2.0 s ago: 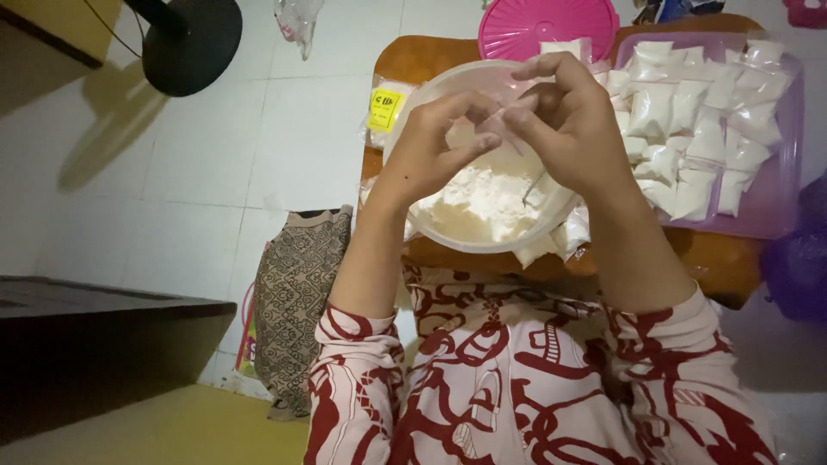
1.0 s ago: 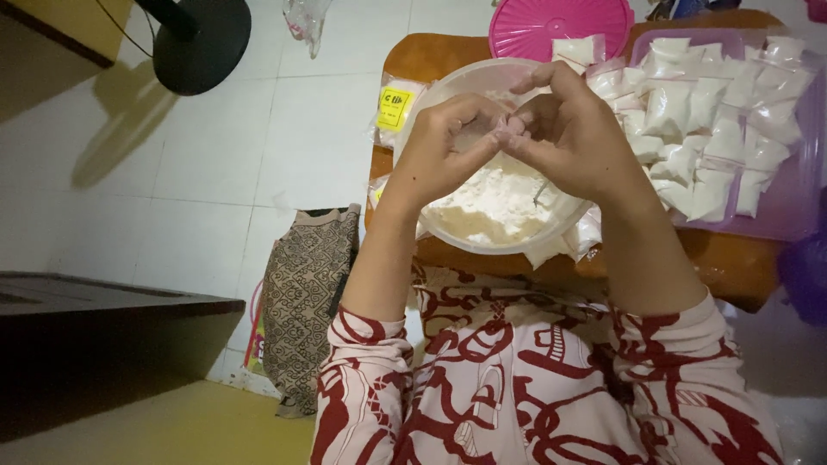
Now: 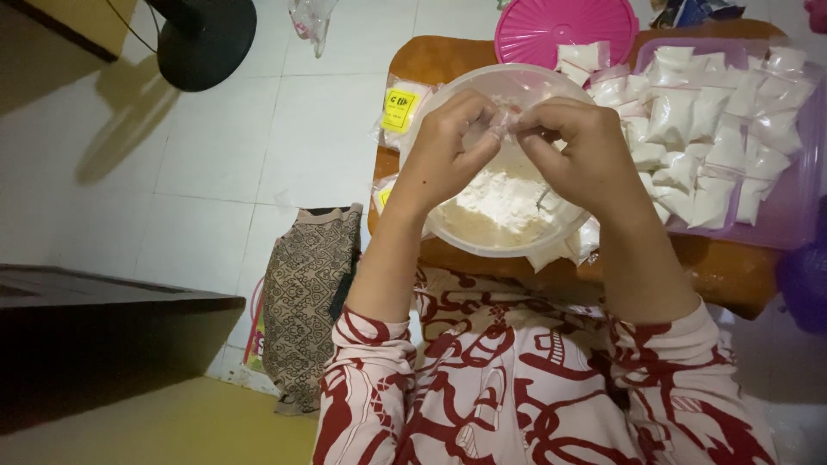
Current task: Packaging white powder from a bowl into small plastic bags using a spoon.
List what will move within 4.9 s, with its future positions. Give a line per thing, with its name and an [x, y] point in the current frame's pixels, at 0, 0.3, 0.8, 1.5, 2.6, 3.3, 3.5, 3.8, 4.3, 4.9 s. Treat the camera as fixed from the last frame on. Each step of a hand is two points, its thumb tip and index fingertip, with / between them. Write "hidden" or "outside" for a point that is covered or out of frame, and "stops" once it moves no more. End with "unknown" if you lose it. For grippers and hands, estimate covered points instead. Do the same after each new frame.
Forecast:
small clear plastic zip bag: [501, 123] [501, 122] [504, 118] [505, 120] [504, 116] [506, 125] [504, 127] [501, 128] [494, 135] [462, 107]
left hand: [497, 126]/[497, 129] [496, 122]/[499, 127] [498, 122]/[502, 124] [501, 122]/[503, 122] [483, 109]/[486, 99] [526, 167]/[517, 86] [514, 153]/[508, 97] [515, 154]/[511, 100] [515, 151]/[516, 104] [495, 120]/[474, 69]
right hand: [529, 136]/[511, 132] [529, 141]/[509, 137] [550, 133]/[521, 133] [549, 133]/[519, 136] [559, 114]/[532, 122] [549, 127]/[522, 138] [541, 125]/[518, 137] [528, 131]/[500, 143] [523, 130]/[490, 132] [557, 110]/[540, 96]

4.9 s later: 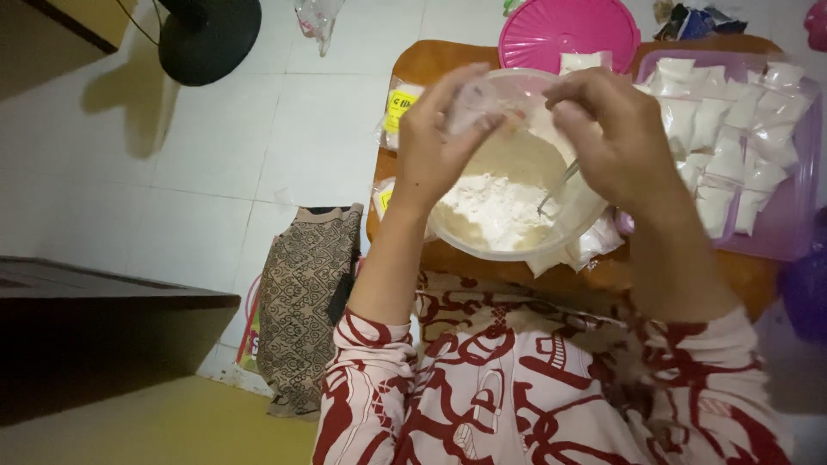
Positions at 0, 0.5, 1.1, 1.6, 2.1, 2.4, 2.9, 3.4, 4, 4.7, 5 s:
small clear plastic zip bag: [470, 106] [451, 95] [449, 95] [450, 95] [452, 95] [477, 105] [492, 123] [491, 125] [492, 131] [487, 117] [480, 107]
long metal spoon: [563, 180] [547, 197] [503, 174] [498, 173] [593, 88] [629, 73] [643, 76] [641, 77] [610, 86] [577, 124] [621, 102]
left hand: [502, 119]/[483, 67] [488, 96]/[467, 57] [484, 100]/[464, 58] [483, 101]/[463, 60] [485, 100]/[462, 59] [513, 124]/[491, 74] [518, 149]/[506, 95] [517, 150]/[506, 96] [513, 156]/[508, 102] [512, 138]/[504, 88] [508, 122]/[490, 78]
right hand: [565, 111]/[548, 97] [565, 167]/[575, 175] [515, 168]/[510, 168] [496, 153]/[504, 163] [657, 21]/[639, 42] [727, 6]/[676, 42] [732, 17]/[703, 42] [735, 22]/[712, 34] [712, 24]/[680, 43] [627, 153]/[615, 158] [662, 82]/[647, 94]

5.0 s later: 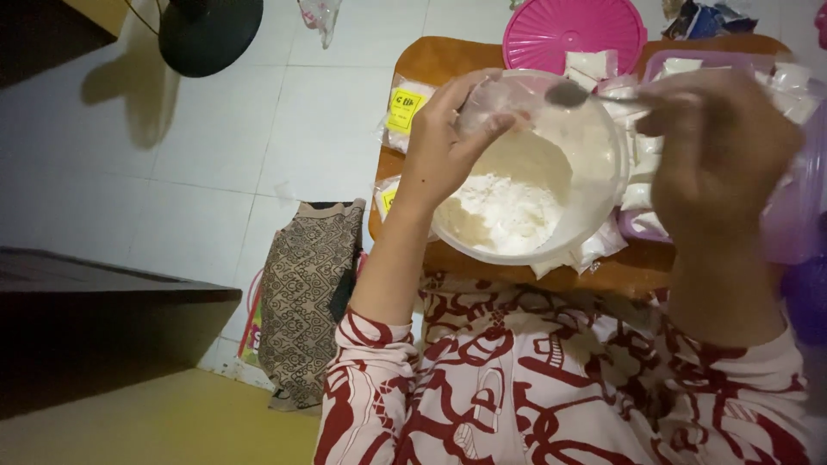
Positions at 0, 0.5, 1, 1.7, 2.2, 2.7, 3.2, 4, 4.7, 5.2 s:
small clear plastic zip bag: [486, 105] [468, 94] [468, 93] [465, 89] [465, 90] [473, 96] [508, 136] stops
long metal spoon: [633, 102] [526, 192] [529, 173] [675, 103] [708, 105] [715, 106] [694, 101] [665, 104] [663, 93] [587, 124]
left hand: [514, 121]/[496, 75] [497, 102]/[479, 63] [497, 104]/[476, 60] [496, 101]/[475, 61] [496, 104]/[474, 64] [508, 109]/[480, 64] [523, 167]/[526, 118] [525, 154]/[509, 107] [523, 162]/[515, 111] [524, 162]/[521, 114]
right hand: [673, 82]/[657, 93] [527, 171]/[521, 180] [541, 129]/[535, 139] [795, 54]/[779, 61] outside/[808, 67] outside/[818, 67] [813, 53]/[795, 62] [754, 63]/[737, 71] [774, 37]/[757, 49] [615, 105]/[607, 112]

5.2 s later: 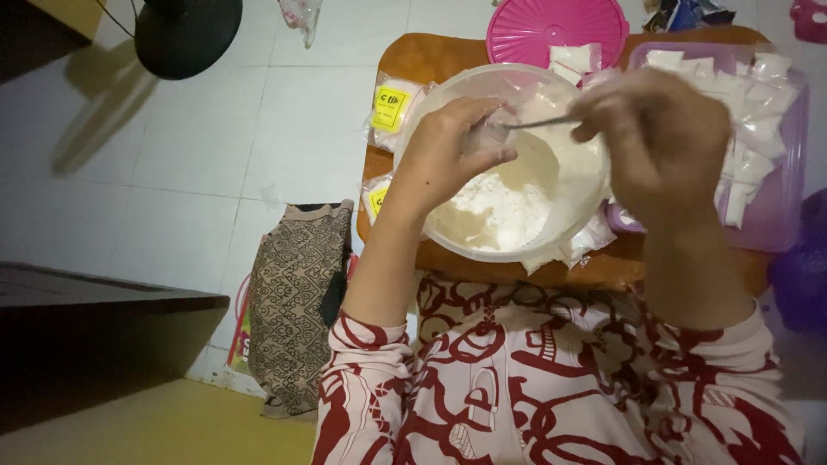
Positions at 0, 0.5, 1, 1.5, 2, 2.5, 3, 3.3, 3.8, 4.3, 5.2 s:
small clear plastic zip bag: [490, 129] [484, 123] [461, 97] [458, 100] [466, 113] [488, 131] [491, 132] [490, 135] [493, 138] [493, 132] [480, 115]
long metal spoon: [569, 120] [587, 113] [531, 168] [496, 203] [595, 116] [635, 92] [636, 95] [643, 93] [644, 90] [632, 83] [558, 126]
left hand: [509, 159]/[504, 110] [511, 140]/[493, 101] [494, 107]/[473, 80] [492, 108]/[472, 82] [504, 125]/[478, 91] [512, 159]/[500, 116] [516, 163]/[499, 107] [517, 167]/[502, 110] [518, 172]/[507, 112] [515, 169]/[506, 99] [507, 128]/[499, 93]
right hand: [596, 101]/[588, 108] [668, 120]/[657, 117] [502, 132]/[506, 133] [490, 178]/[486, 188] [651, 58]/[636, 70] [717, 40]/[700, 51] [724, 40]/[710, 57] [717, 48]/[706, 54] [718, 39]/[707, 45] [749, 11]/[733, 15] [604, 132]/[598, 145]

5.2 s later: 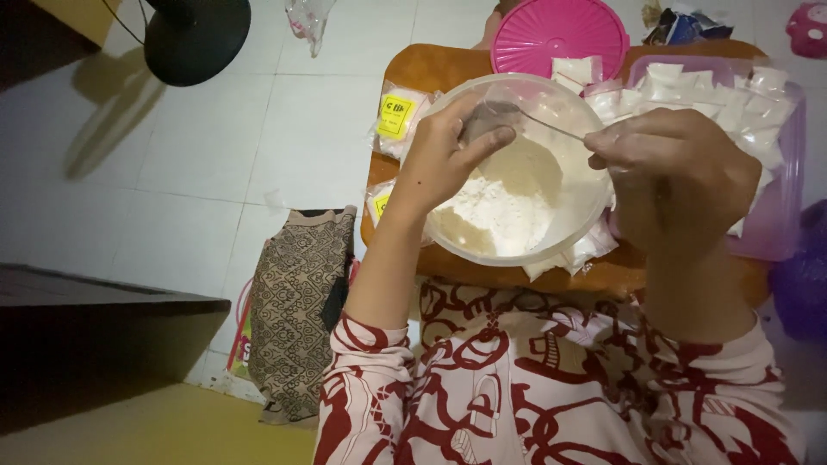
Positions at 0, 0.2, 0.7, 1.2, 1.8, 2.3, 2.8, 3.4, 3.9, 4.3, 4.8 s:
small clear plastic zip bag: [487, 121] [488, 119] [491, 112] [447, 91] [455, 97] [478, 109] [493, 121] [496, 126] [498, 129] stops
long metal spoon: [565, 133] [551, 131] [636, 111] [572, 145] [517, 174] [634, 103] [647, 100] [654, 100] [658, 97] [651, 91] [545, 147]
left hand: [514, 134]/[506, 100] [514, 135]/[506, 96] [517, 135]/[502, 96] [471, 105]/[466, 74] [485, 112]/[476, 82] [509, 131]/[486, 88] [520, 148]/[500, 94] [520, 155]/[504, 111] [524, 158]/[502, 108] [519, 165]/[501, 116] [524, 159]/[502, 129]
right hand: [610, 140]/[604, 152] [583, 147]/[587, 152] [777, 117]/[728, 125] [519, 160]/[513, 163] [526, 135]/[524, 146] [711, 45]/[703, 56] [722, 56]/[720, 59] [743, 55]/[740, 56] [754, 53]/[751, 44] [764, 33]/[738, 36] [574, 154]/[575, 151]

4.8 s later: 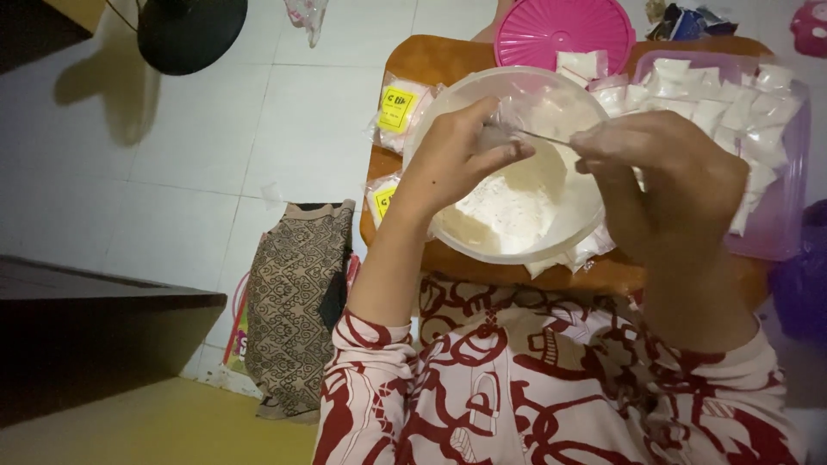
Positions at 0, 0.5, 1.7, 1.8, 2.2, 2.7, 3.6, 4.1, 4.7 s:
small clear plastic zip bag: [504, 127] [498, 112] [478, 107] [480, 107] [480, 106] [492, 115] [501, 132] [501, 125] [488, 107]
long metal spoon: [556, 141] [674, 91] [542, 141] [569, 129] [642, 105] [655, 99] [654, 84] [564, 135] [603, 116]
left hand: [532, 153]/[509, 122] [526, 134]/[509, 101] [517, 126]/[496, 85] [519, 129]/[499, 89] [521, 131]/[499, 85] [526, 140]/[510, 99] [529, 165]/[506, 110] [526, 149]/[512, 107] [513, 120]/[507, 102]
right hand: [585, 148]/[587, 145] [804, 122]/[771, 112] [558, 109]/[549, 111] [603, 82]/[593, 86] [712, 53]/[696, 60] [736, 55]/[724, 55] [781, 30]/[766, 24] [585, 139]/[584, 131] [630, 83]/[623, 84]

